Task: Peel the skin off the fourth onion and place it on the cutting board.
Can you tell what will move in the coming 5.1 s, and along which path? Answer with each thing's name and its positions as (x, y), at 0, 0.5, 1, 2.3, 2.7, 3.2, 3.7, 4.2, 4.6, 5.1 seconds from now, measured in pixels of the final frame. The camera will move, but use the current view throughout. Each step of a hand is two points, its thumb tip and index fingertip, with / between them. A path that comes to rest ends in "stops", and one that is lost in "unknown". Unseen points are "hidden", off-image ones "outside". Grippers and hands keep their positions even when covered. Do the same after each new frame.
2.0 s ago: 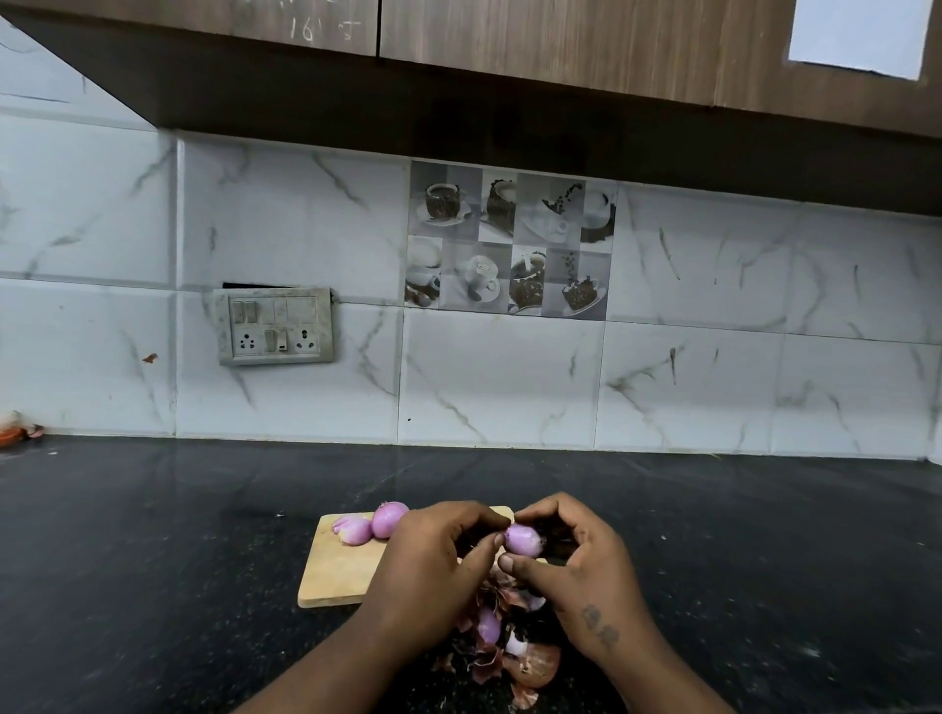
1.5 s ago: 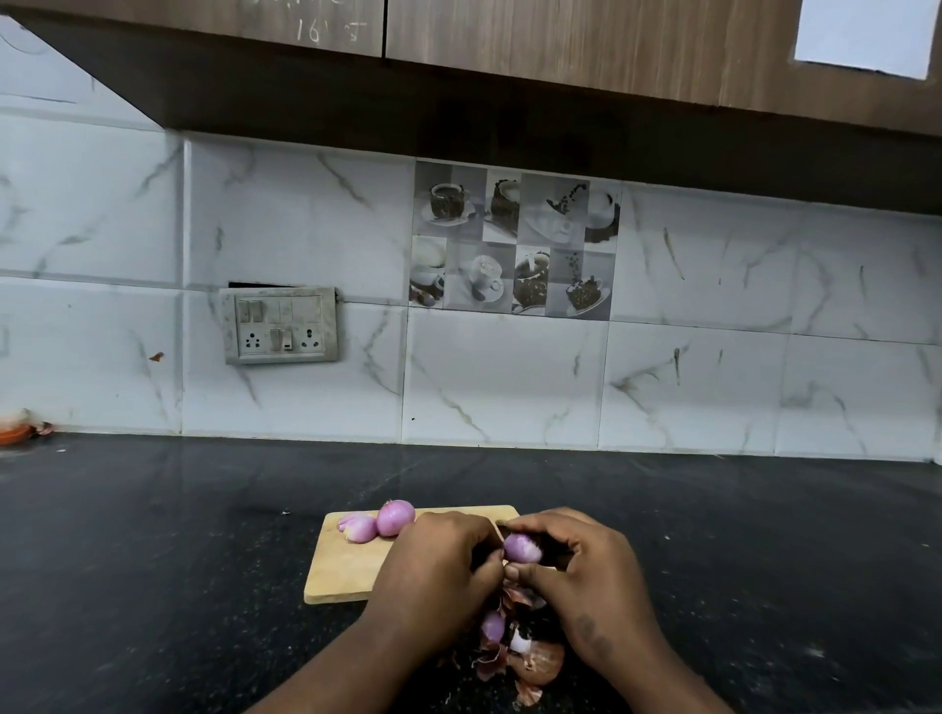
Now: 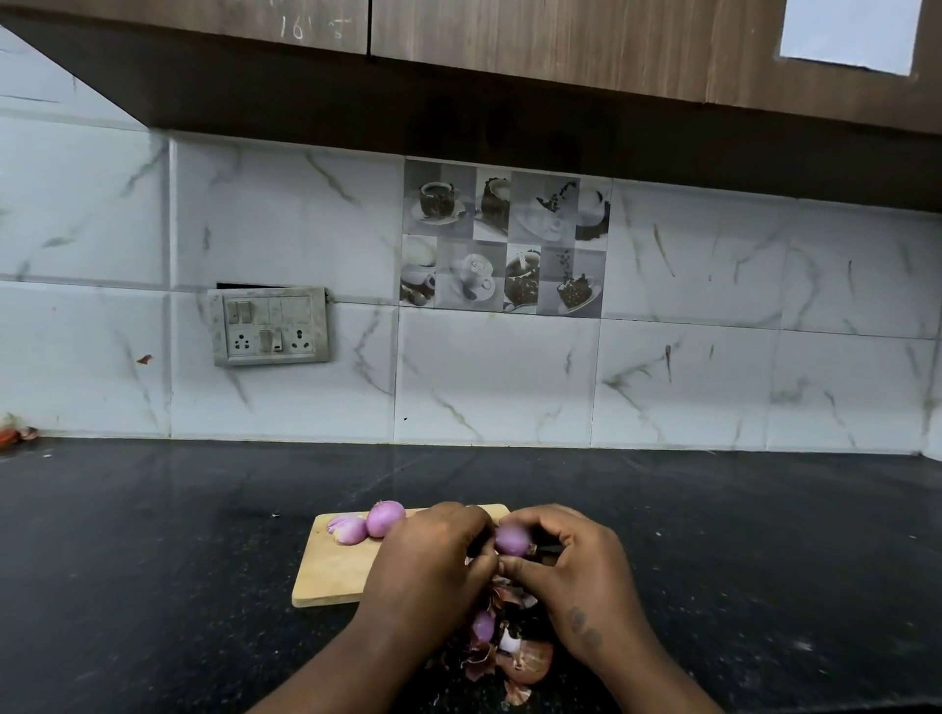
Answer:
small purple onion: (514, 540) (501, 536) (510, 524) (515, 528) (513, 525) (513, 536) (539, 549) (539, 557) (514, 551) (514, 535)
left hand: (490, 545)/(484, 554) (477, 533)/(486, 535) (481, 523)/(478, 522) (492, 527)/(494, 520) (490, 528)/(509, 517) (485, 567)/(497, 544) (484, 625)/(505, 552) (508, 580)/(496, 580) (495, 560)/(486, 560) (491, 535)/(488, 549)
right hand: (498, 564)/(500, 530) (491, 553)/(486, 520) (497, 548)/(507, 510) (496, 557)/(505, 507) (502, 535)/(509, 515) (520, 509)/(496, 522) (530, 497)/(544, 559) (526, 496)/(563, 571) (513, 514)/(513, 555) (495, 530)/(489, 527)

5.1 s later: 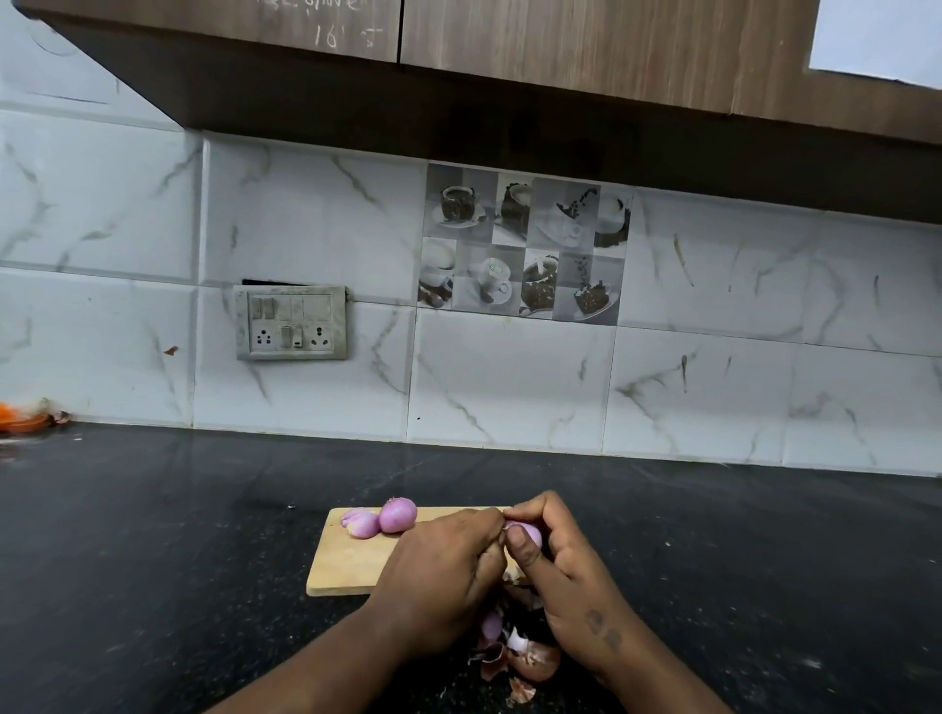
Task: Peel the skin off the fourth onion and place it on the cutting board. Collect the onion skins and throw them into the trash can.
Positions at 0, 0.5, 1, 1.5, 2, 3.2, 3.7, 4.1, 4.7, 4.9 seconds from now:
small purple onion: (524, 536) (472, 500) (440, 513) (436, 512) (430, 512) (430, 513) (428, 521) (426, 527) (423, 536) (423, 536)
pile of onion skins: (514, 637) (514, 637) (514, 637) (514, 637) (514, 637) (514, 637) (514, 637) (514, 637) (482, 600) (474, 590)
left hand: (502, 535)/(498, 549) (405, 467)/(410, 505) (376, 466)/(379, 502) (379, 471)/(381, 507) (382, 470)/(386, 508) (386, 475)/(383, 508) (430, 499)/(437, 503) (452, 519)/(435, 546) (442, 542)/(435, 541) (484, 598)/(434, 528)
right hand: (506, 531)/(500, 527) (465, 500)/(468, 486) (435, 510)/(443, 509) (444, 500)/(440, 496) (435, 516)/(434, 501) (440, 502)/(435, 494) (526, 475)/(503, 478) (545, 512)/(534, 506) (511, 501)/(466, 525) (502, 522)/(480, 515)

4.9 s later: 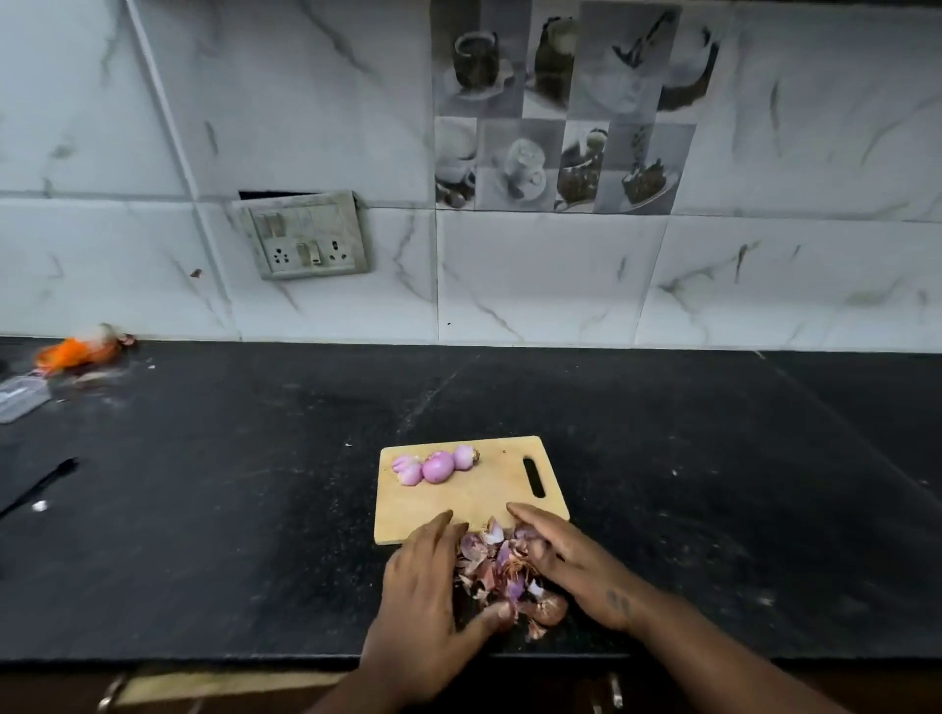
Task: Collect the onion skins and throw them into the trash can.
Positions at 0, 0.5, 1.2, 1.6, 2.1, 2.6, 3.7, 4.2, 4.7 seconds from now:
pile of onion skins: (502, 573) (501, 570) (499, 565) (497, 576) (501, 571) (491, 570) outside outside outside
left hand: (508, 604)/(468, 520) (517, 625)/(455, 517) (489, 622)/(454, 484) (464, 636)/(459, 502) (500, 618)/(494, 504) (496, 571)/(481, 517) outside outside outside
right hand: (523, 549)/(506, 504) (492, 611)/(524, 505) (515, 572)/(507, 476) (548, 624)/(491, 492) (506, 590)/(485, 509) (484, 582)/(472, 542) outside outside outside

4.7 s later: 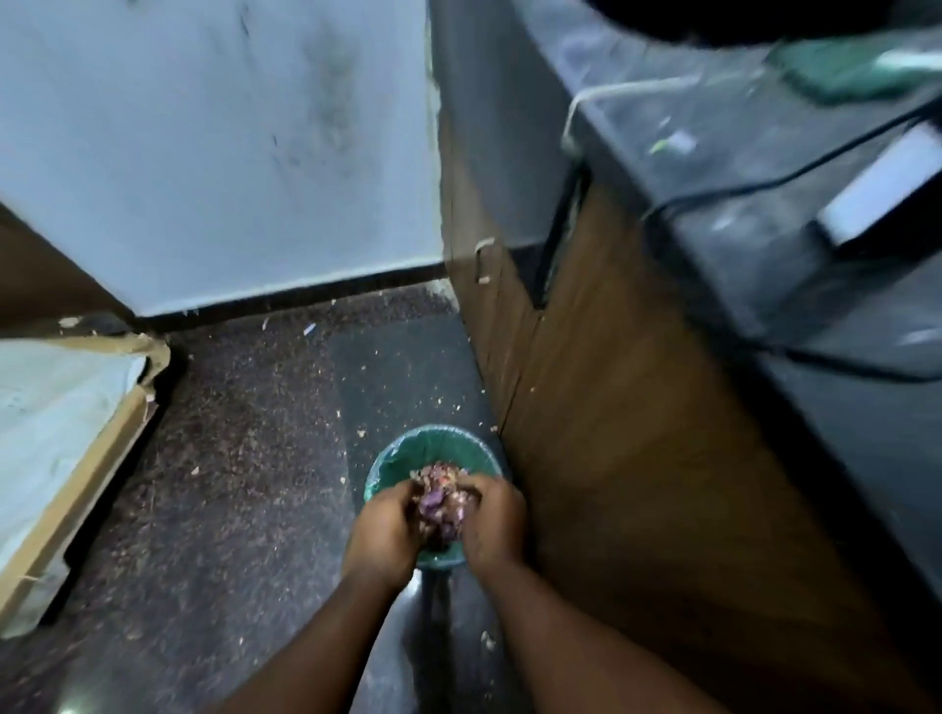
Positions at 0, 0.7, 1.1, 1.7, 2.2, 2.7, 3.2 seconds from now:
pile of onion skins: (442, 505) (483, 575) (483, 575) (483, 575) (483, 575) (483, 575) hidden

